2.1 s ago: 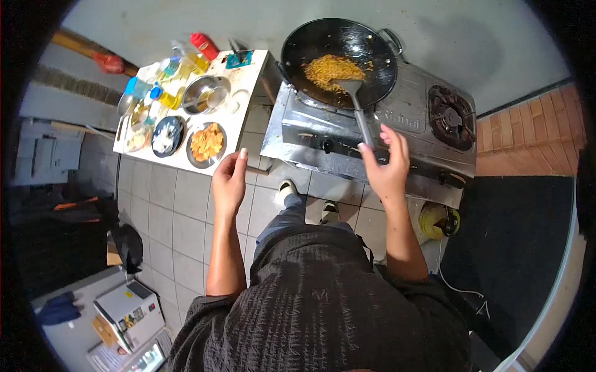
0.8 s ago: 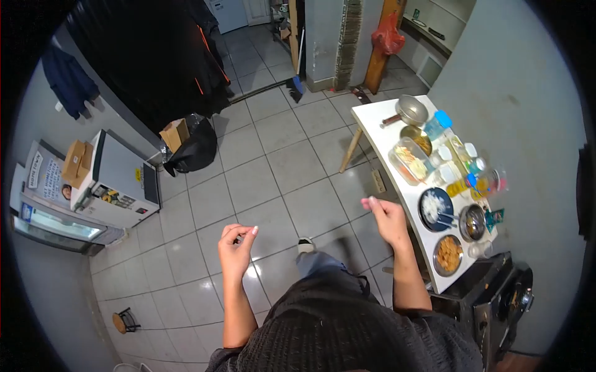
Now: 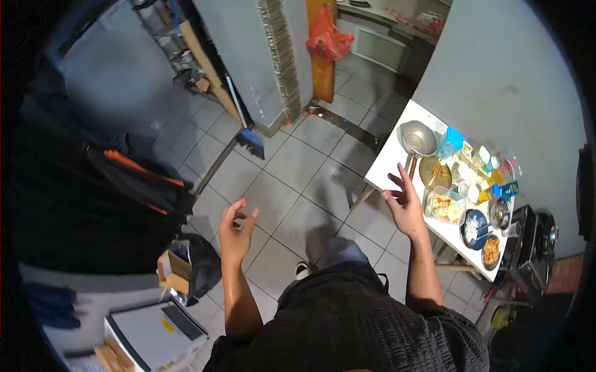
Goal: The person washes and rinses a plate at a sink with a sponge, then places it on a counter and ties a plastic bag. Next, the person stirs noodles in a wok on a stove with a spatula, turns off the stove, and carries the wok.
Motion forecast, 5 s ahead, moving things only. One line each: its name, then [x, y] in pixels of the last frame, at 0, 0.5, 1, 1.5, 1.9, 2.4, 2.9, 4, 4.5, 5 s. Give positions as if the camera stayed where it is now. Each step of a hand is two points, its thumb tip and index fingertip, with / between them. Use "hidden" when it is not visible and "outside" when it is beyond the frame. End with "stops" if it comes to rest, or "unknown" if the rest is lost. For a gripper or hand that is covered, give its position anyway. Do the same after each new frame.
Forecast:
black square plate: [360, 4] [360, 4] [360, 4] [360, 4] [360, 4] [360, 4] [360, 5] outside outside outside
left hand: [253, 212]/[248, 205] [293, 77]/[294, 75] [340, 23]/[340, 24] [370, 7]/[368, 6] outside outside outside outside outside outside
right hand: [389, 189]/[387, 181] [385, 89]/[385, 91] [386, 42]/[391, 43] [402, 25]/[404, 27] [391, 6]/[392, 8] [373, 4]/[376, 7] [369, 7]/[371, 8] outside outside outside

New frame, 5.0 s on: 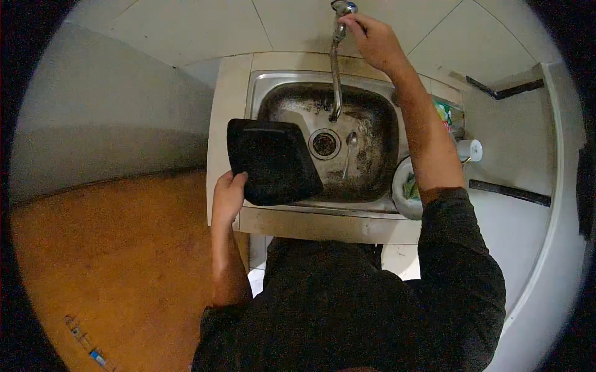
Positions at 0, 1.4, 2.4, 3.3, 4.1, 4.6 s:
black square plate: [273, 162] [320, 134] [351, 120] [356, 139] [273, 145] [268, 144]
yellow-green sponge: [412, 187] [412, 187] [421, 174] [411, 169] [279, 130] [265, 123]
left hand: [245, 174]/[247, 177] [299, 141]/[300, 138] [324, 116]/[319, 116] [323, 132]/[323, 137] [243, 145]/[253, 146] [242, 148]/[250, 150]
right hand: [349, 22]/[343, 18] [317, 130]/[329, 112] [417, 176]/[429, 178] [406, 169]/[418, 158] [280, 146]/[269, 130] [276, 129]/[270, 113]

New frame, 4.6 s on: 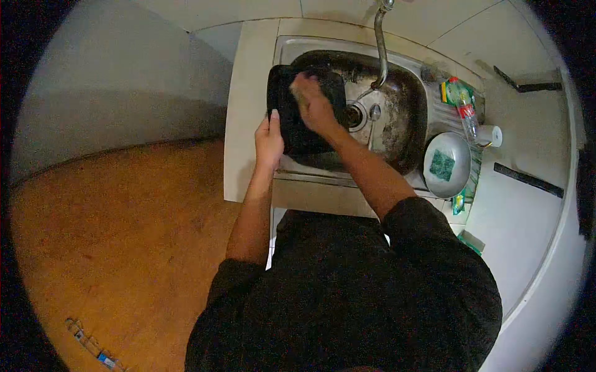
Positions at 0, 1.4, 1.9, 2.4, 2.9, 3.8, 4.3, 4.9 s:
black square plate: [302, 110] [313, 82] [278, 97] [287, 112] [298, 99] [295, 104] [301, 79] [272, 95]
yellow-green sponge: [298, 87] [365, 112] [349, 97] [295, 58] [279, 111] [292, 100] [342, 99] [346, 99]
left hand: [276, 112]/[282, 115] [263, 86]/[260, 85] [252, 99]/[251, 94] [266, 107]/[272, 106] [263, 97]/[275, 103] [268, 95]/[280, 103] [259, 79]/[269, 88] [217, 97]/[228, 97]
right hand: [310, 95]/[304, 78] [330, 108]/[340, 101] [338, 95]/[345, 96] [287, 64]/[287, 47] [275, 108]/[261, 90] [289, 104]/[279, 83] [327, 96]/[329, 82] [338, 88]/[352, 87]

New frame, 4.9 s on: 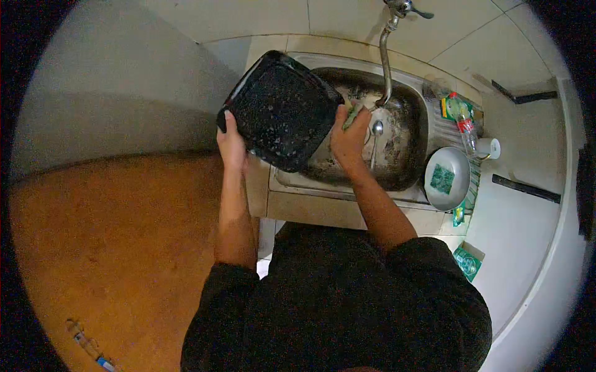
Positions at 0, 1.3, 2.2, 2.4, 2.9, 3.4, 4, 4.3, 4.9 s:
black square plate: [281, 111] [364, 126] [342, 128] [337, 123] [374, 126] [360, 126] [339, 112] [358, 110] [374, 118]
yellow-green sponge: [351, 116] [450, 180] [445, 182] stops
left hand: [228, 110]/[238, 111] [331, 107]/[312, 113] [307, 109]/[303, 116] [301, 110]/[297, 124] [346, 98]/[330, 94] [371, 115]/[366, 90] [349, 128]/[352, 102] [359, 136]/[362, 111] [363, 138]/[365, 112]
right hand: [344, 106]/[358, 105] [449, 178]/[466, 176] [344, 95]/[342, 98] [353, 105]/[359, 88] [405, 123]/[410, 123] [392, 126]/[392, 124] [379, 119]/[372, 122] [388, 117]/[381, 124] [397, 129]/[402, 128]

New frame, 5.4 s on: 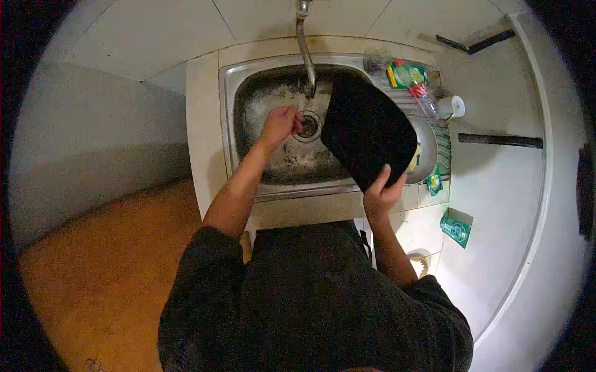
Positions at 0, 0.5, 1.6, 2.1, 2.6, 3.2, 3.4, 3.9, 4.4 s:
black square plate: [368, 133] [300, 154] [304, 123] [319, 129] [325, 124] [268, 119] [276, 113] [337, 124] [369, 121]
left hand: [298, 106]/[302, 117] [260, 118]/[272, 118] [243, 110]/[264, 107] [275, 113]/[278, 117] [291, 105]/[290, 111] [230, 103]/[239, 114] [243, 102]/[232, 105] [292, 114]/[290, 113] [325, 124]/[326, 124]
right hand: [386, 165]/[394, 162] [334, 175]/[329, 167] [317, 97]/[342, 92] [339, 103]/[358, 110] [342, 108]/[366, 113] [303, 98]/[310, 105] [305, 99]/[312, 106] [372, 122]/[369, 134] [400, 146]/[391, 143]

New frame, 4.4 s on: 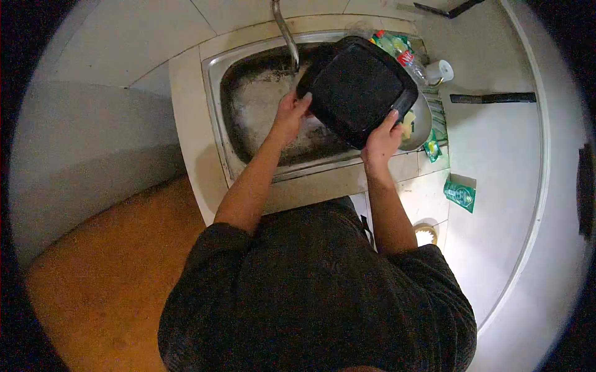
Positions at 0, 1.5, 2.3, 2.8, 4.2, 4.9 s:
black square plate: [358, 90] [307, 127] [286, 99] [271, 100] [288, 98] [291, 95]
left hand: [314, 99]/[314, 100] [261, 105]/[273, 120] [250, 107]/[243, 100] [247, 108]/[241, 102] [304, 114]/[305, 92] [287, 116]/[267, 97]
right hand: [392, 110]/[383, 110] [325, 170]/[310, 164] [263, 113]/[253, 93] [299, 103]/[300, 76] [330, 93]/[322, 99] [330, 96]/[320, 104]

